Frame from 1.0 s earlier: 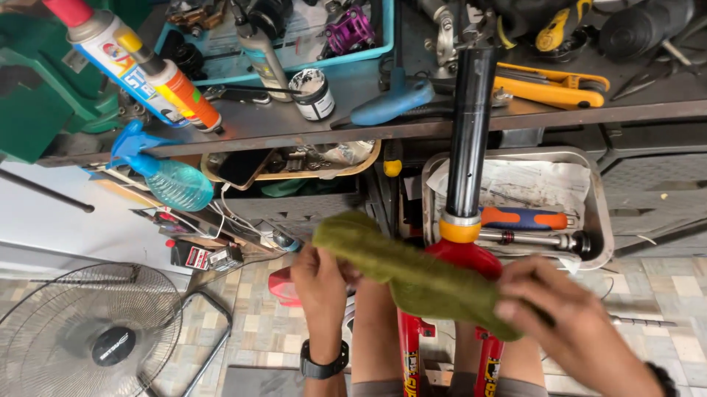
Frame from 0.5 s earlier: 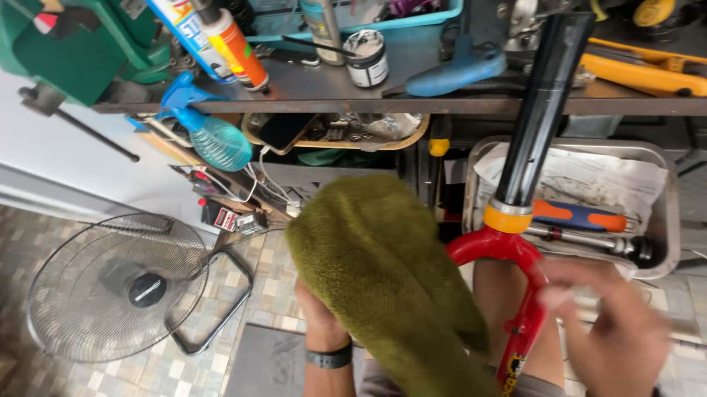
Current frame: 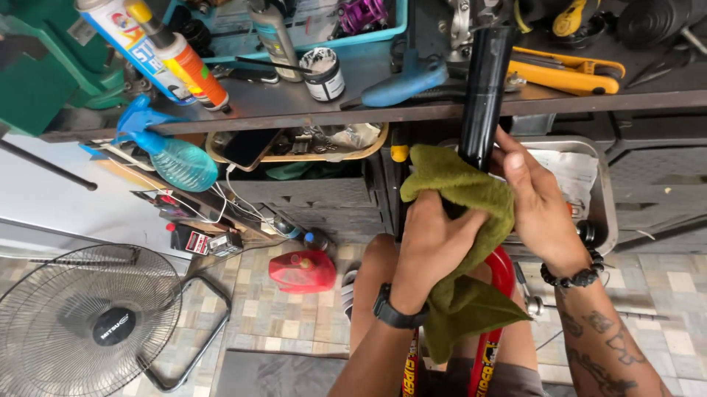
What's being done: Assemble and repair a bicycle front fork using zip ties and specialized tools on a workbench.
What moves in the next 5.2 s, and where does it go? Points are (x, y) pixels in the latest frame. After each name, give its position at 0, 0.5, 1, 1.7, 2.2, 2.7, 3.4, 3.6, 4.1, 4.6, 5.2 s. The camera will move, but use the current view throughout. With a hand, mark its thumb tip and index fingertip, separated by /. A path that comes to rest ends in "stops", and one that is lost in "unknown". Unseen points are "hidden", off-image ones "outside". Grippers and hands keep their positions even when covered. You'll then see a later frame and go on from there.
olive green cloth: (477, 237) (472, 255) (436, 296) (348, 286) (359, 270) (381, 208) stops
red bicycle fork with black steerer tube: (468, 215) (460, 235) (449, 274) (442, 266) (451, 220) (463, 221) (451, 223) (457, 222) (458, 219) (453, 216) (460, 229)
left hand: (491, 206)/(468, 183) (486, 253)/(472, 235) (468, 318)/(458, 271) (256, 271)/(298, 239) (352, 244)/(346, 219) (441, 230)/(442, 209) (447, 232)/(455, 196) (446, 238)/(460, 204) (442, 228)/(457, 198) (436, 226)/(431, 214) (441, 241)/(443, 224)
right hand: (511, 156)/(496, 129) (514, 220)/(479, 191) (436, 302)/(422, 240) (472, 247)/(459, 232) (472, 237)/(478, 209) (482, 231)/(485, 208) (470, 240)/(476, 212) (481, 246)/(484, 215) (478, 233)/(479, 211) (471, 224)/(477, 212) (472, 232)/(478, 224)

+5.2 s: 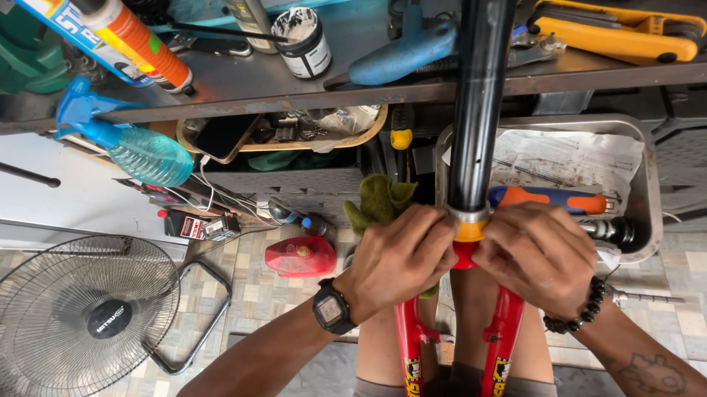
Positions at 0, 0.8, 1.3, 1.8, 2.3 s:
left hand: (446, 242)/(448, 225) (449, 266)/(451, 248) (438, 244)/(447, 228) (429, 236)/(443, 226) (483, 206)/(461, 211)
right hand: (483, 230)/(490, 224) (480, 260)/(481, 248) (487, 247)/(484, 239) (474, 243)/(491, 227) (491, 201)/(469, 189)

